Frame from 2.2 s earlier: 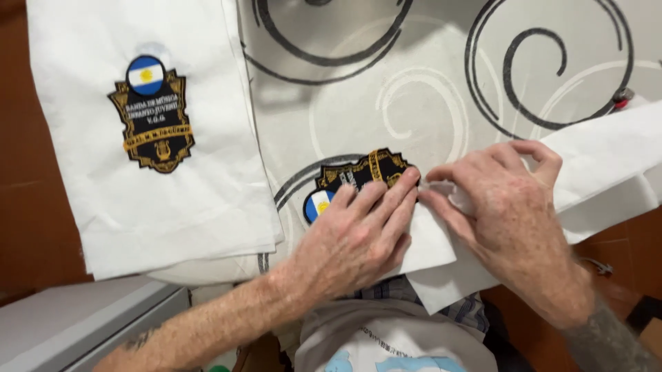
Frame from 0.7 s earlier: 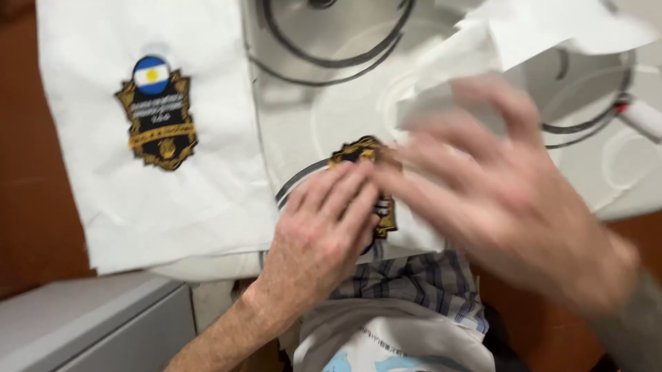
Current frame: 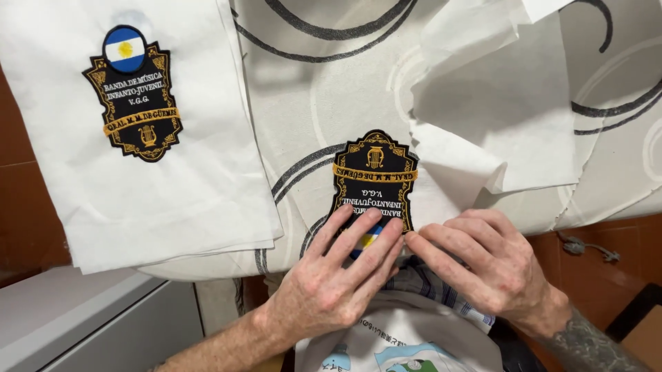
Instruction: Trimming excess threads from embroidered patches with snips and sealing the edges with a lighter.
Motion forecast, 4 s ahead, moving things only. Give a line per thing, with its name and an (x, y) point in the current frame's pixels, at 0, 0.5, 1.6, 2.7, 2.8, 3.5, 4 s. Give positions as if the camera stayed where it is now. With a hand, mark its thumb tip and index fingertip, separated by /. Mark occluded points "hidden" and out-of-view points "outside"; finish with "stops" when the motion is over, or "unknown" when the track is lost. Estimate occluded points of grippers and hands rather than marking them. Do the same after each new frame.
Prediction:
left hand: (399, 266)/(404, 237) (386, 258)/(406, 230) (385, 253)/(400, 234) (397, 259)/(402, 239) (395, 253)/(398, 246) (418, 276)/(404, 229) (403, 228)/(404, 215)
right hand: (432, 248)/(414, 234) (429, 240)/(423, 226) (428, 231)/(437, 226) (431, 233)/(430, 203) (437, 220)/(424, 207) (437, 225)/(431, 200) (457, 207)/(432, 201)

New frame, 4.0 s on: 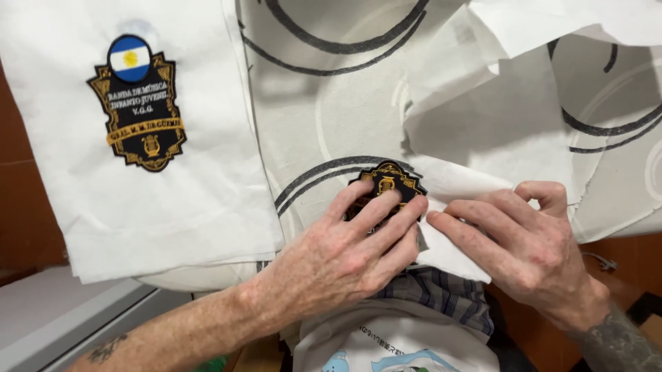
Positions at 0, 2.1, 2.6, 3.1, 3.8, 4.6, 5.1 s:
black and gold embroidered patch: (383, 212) (401, 235) (401, 235) (425, 237) (505, 147) (516, 132) (517, 133)
torn white backing sheet: (484, 145) hidden outside stops
small white lighter: hidden outside outside outside outside (554, 193) (505, 184)
right hand: (461, 221)/(436, 214) outside (633, 220)/(626, 198) outside outside (559, 201)/(604, 216) (515, 196)/(550, 216)

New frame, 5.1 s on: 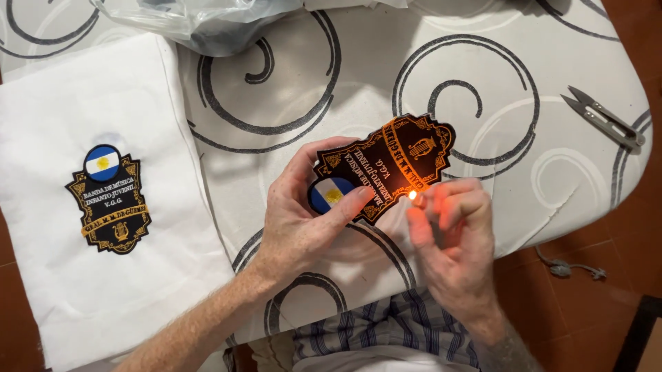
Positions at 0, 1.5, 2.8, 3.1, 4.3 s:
black and gold embroidered patch: (383, 168) (387, 171) (384, 176) (381, 179) (386, 156)
small white lighter: (426, 207) (445, 200) (458, 200) (460, 201) (466, 225)
left hand: (369, 193)/(352, 146) (369, 192)/(348, 151) (366, 187)/(341, 145) (365, 183)/(346, 153) (393, 231)/(393, 179)
right hand: (419, 215)/(445, 225) (441, 208)/(467, 223) (451, 210)/(479, 224) (455, 209)/(483, 227) (433, 205)/(421, 210)

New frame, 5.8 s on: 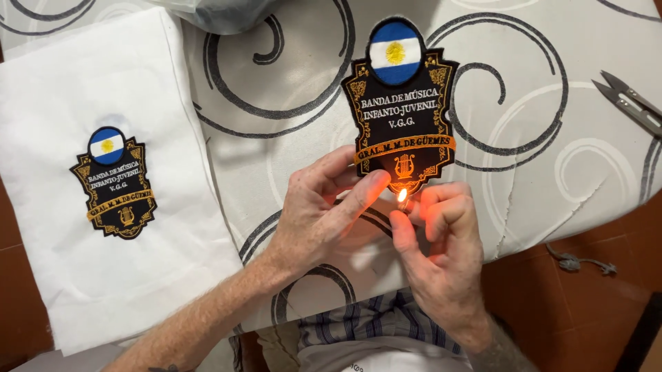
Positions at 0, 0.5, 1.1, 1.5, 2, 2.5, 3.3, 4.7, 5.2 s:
black and gold embroidered patch: (399, 109) (409, 108) (409, 111) (399, 127) (386, 125) (396, 129) (405, 132) (421, 141) (423, 144)
small white lighter: (410, 212) (430, 207) (484, 200) (461, 224) (456, 219) (435, 214) (455, 200) (477, 207) (455, 217)
left hand: (382, 179)/(394, 156) (385, 180)/(396, 157) (389, 186)/(399, 153) (401, 201)/(402, 162) (396, 196)/(398, 163) (396, 197)/(401, 166) (399, 199)/(404, 172) (390, 193)/(399, 173) (393, 194)/(403, 175)
right hand: (401, 217)/(433, 240) (421, 209)/(452, 231) (440, 209)/(491, 192) (423, 205)/(469, 185) (440, 220)/(468, 218) (421, 218)/(455, 227) (438, 207)/(473, 217) (466, 211)/(495, 206) (442, 219)/(477, 226)

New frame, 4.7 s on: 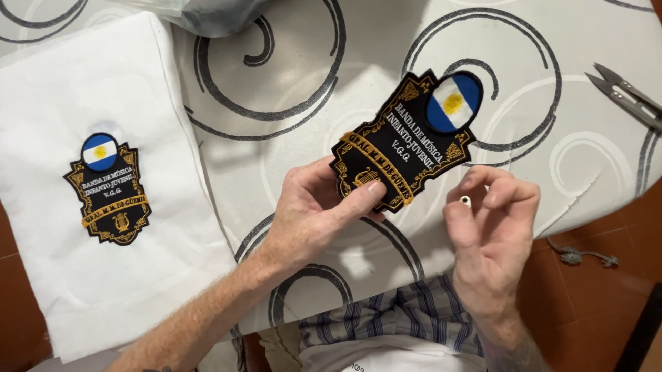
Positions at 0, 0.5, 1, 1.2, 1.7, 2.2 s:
small white lighter: (468, 205) (446, 215) (429, 212) (438, 205) (436, 203) (441, 197)
right hand: (457, 209)/(486, 203) (433, 218)/(468, 224) (417, 219)/(452, 232) (423, 211)/(460, 225) (424, 213)/(457, 227) (427, 209)/(462, 224)

